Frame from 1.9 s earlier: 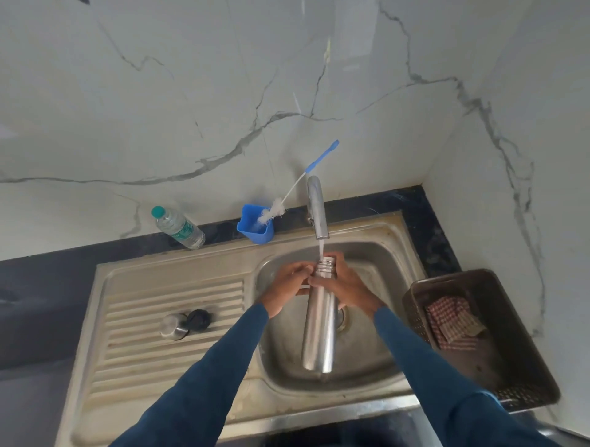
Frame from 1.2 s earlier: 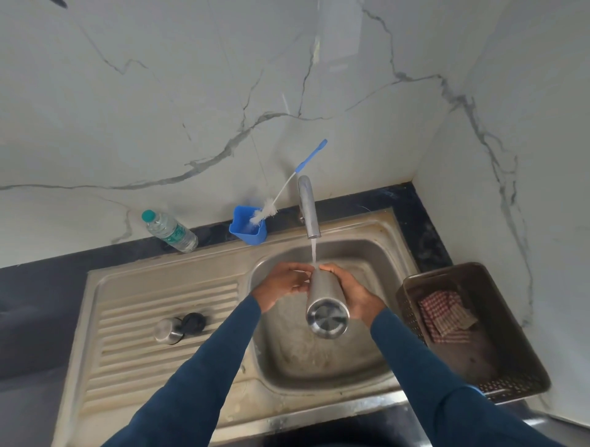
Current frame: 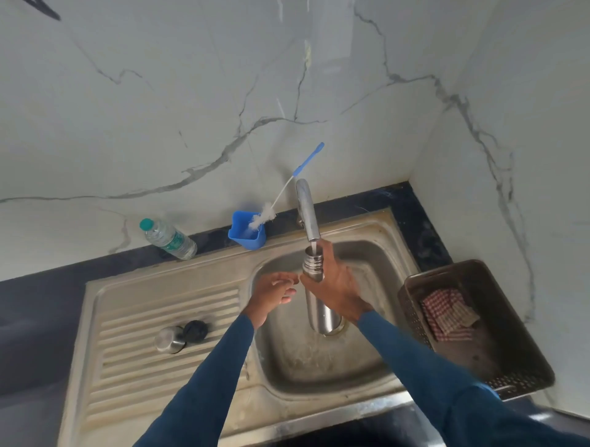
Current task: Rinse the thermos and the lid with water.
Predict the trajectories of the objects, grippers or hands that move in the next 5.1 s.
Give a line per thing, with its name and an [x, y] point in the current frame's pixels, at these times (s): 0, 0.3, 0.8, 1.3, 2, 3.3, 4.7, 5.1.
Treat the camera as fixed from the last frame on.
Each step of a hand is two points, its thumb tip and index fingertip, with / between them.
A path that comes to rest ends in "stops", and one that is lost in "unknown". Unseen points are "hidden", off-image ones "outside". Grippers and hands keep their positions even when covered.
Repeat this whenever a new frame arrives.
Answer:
stainless steel thermos: [322, 293] [322, 293] [321, 293] [322, 294] [322, 298] [332, 303] [311, 303] [315, 302]
left hand: [289, 283]/[296, 280] [291, 284]/[299, 280] [290, 283]/[298, 280] [296, 287]/[301, 283] [299, 291]/[304, 287] [305, 282]/[313, 280] [285, 267]/[284, 291] [296, 268]/[309, 283]
right hand: [302, 275]/[314, 244] [304, 271]/[318, 244] [302, 272]/[315, 245] [305, 273]/[319, 245] [303, 278]/[316, 251] [337, 266]/[329, 273] [311, 323]/[308, 297] [299, 292]/[302, 305]

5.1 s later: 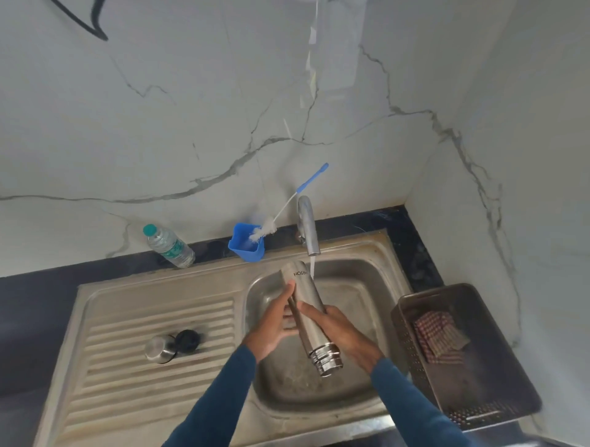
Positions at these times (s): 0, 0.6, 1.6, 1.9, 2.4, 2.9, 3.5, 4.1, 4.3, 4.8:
stainless steel thermos: [311, 316] [310, 309] [302, 292] [309, 298] [299, 285] [306, 296] [299, 282] [305, 295] [307, 294] [300, 280]
left hand: [294, 282]/[305, 298] [307, 266]/[326, 276] [304, 254]/[324, 271] [306, 256]/[323, 272] [290, 251]/[314, 267] [301, 253]/[320, 265] [293, 250]/[317, 269] [301, 252]/[321, 264] [307, 251]/[325, 263] [293, 245]/[314, 259]
right hand: [296, 305]/[297, 318] [307, 281]/[320, 257] [302, 289]/[314, 263] [308, 252]/[309, 240] [297, 313]/[309, 281] [296, 245]/[302, 236] [293, 304]/[303, 273] [301, 239]/[306, 235] [311, 245]/[310, 236] [299, 288]/[312, 262]

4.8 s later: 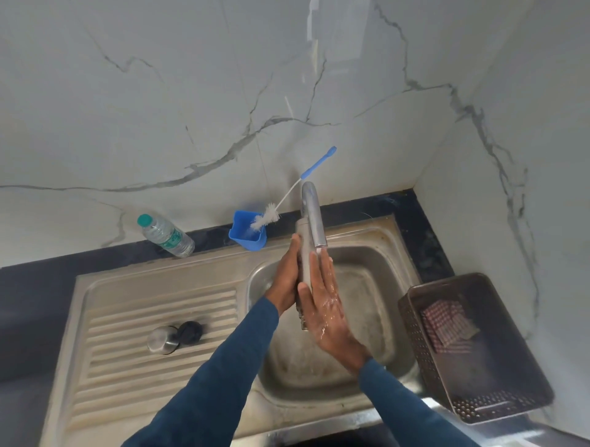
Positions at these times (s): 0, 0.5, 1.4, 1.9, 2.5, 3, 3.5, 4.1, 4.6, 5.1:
stainless steel thermos: [305, 272] [312, 287] [305, 276] [311, 288] [301, 278] [309, 294] [313, 299] [303, 281] [312, 307] [300, 300]
left hand: [297, 235]/[320, 250] [298, 246]/[323, 258] [288, 243]/[319, 256] [297, 246]/[317, 255] [294, 236]/[317, 254] [301, 241]/[328, 255] [307, 246]/[328, 264] [288, 240]/[322, 260] [313, 255]/[333, 279] [325, 291]/[317, 273]
right hand: [305, 282]/[318, 254] [306, 236]/[308, 223] [303, 280]/[315, 250] [309, 232]/[311, 220] [295, 296]/[302, 264] [302, 244]/[301, 236] [313, 232]/[313, 237] [297, 303]/[306, 269] [326, 226]/[311, 239] [319, 252]/[308, 252]

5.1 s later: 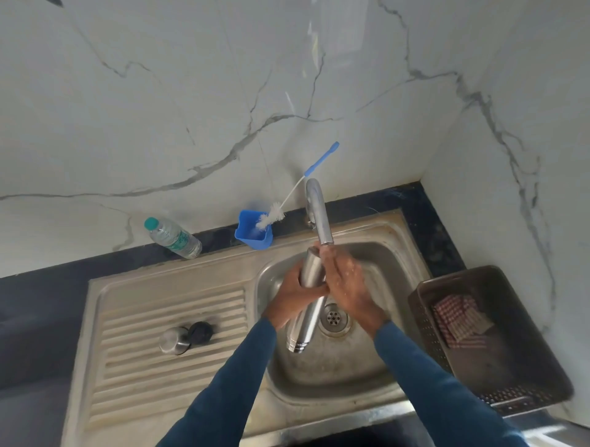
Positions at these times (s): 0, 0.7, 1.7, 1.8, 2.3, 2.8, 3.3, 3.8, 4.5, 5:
stainless steel thermos: [308, 299] [309, 284] [309, 280] [306, 280] [316, 266] [342, 265] [341, 293] [348, 307] [344, 305] [344, 300]
left hand: [333, 289]/[324, 271] [335, 286]/[322, 250] [334, 277]/[318, 242] [332, 278]/[319, 241] [358, 275]/[336, 257] [306, 236]/[306, 244] [342, 241]/[340, 246] [349, 243]/[344, 253] [342, 254]/[333, 259] [331, 241]/[337, 250]
right hand: [325, 249]/[314, 250] [305, 242]/[298, 253] [304, 239]/[304, 252] [308, 240]/[307, 253] [338, 234]/[341, 245] [372, 256]/[371, 264] [323, 309]/[333, 293] [337, 319]/[334, 315] [326, 318]/[346, 304] [337, 276]/[314, 298]

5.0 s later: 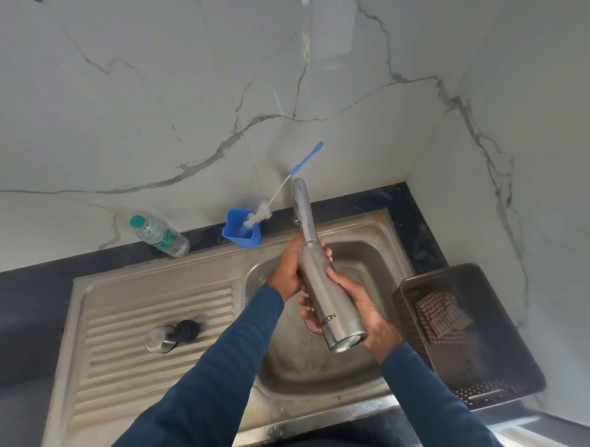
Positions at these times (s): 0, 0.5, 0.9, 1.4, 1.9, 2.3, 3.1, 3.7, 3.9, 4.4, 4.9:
stainless steel thermos: [328, 297] [338, 306] [335, 307] [329, 318] [298, 354] [213, 340] [193, 325] [184, 324] [183, 322] [186, 324] [185, 319]
black thermos stopper lid: [186, 332] [186, 332] [186, 332] [186, 332] [186, 332] [186, 332] [186, 332] [189, 329] [191, 329] [185, 334] [183, 384]
left hand: [316, 239]/[322, 248] [303, 242]/[301, 239] [295, 236]/[300, 236] [298, 266]/[300, 250] [301, 379]/[315, 315] [244, 342]/[235, 295] [178, 337]/[185, 304] [187, 343]/[188, 315] [187, 342]/[189, 321] [181, 351]/[180, 332] [188, 405]/[185, 374]
right hand: [321, 273]/[299, 295] [327, 277]/[311, 297] [324, 279]/[312, 295] [319, 285]/[308, 304] [305, 305]/[287, 322] [262, 334]/[269, 324] [195, 341]/[221, 316] [186, 341]/[208, 309] [185, 342]/[207, 308] [188, 347]/[210, 309] [212, 373]/[237, 350]

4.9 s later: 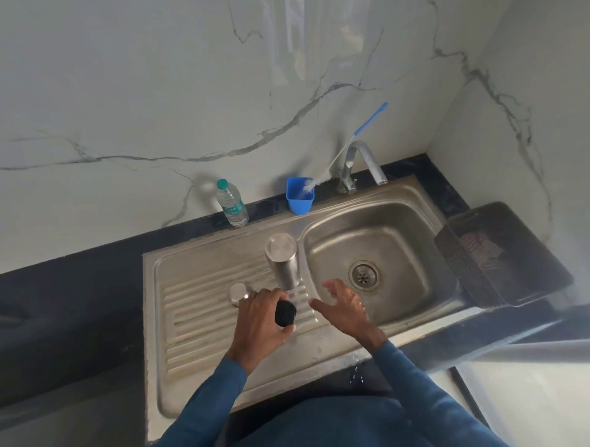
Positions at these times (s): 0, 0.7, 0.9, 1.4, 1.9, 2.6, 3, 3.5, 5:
black thermos stopper lid: [285, 313] [382, 249] [394, 234] [407, 221] [392, 212] [373, 207] [366, 210] [368, 212] [374, 206]
chrome tap handle: [341, 187] [341, 187] [341, 187] [341, 187] [341, 187] [347, 180] [350, 181] [356, 175] [356, 175]
left hand: [294, 328]/[286, 304] [396, 264]/[382, 233] [408, 242]/[391, 217] [415, 221]/[401, 206] [364, 198]/[358, 183] [349, 185]/[349, 189] [344, 190]/[351, 195] [358, 204]/[366, 208] [361, 202]/[371, 204]
right hand: [310, 300]/[323, 286] [390, 240]/[374, 250] [402, 225]/[382, 234] [413, 213]/[393, 221] [390, 199]/[382, 204] [374, 194]/[366, 203] [366, 198]/[357, 208] [368, 201]/[365, 199] [372, 217]/[373, 199]

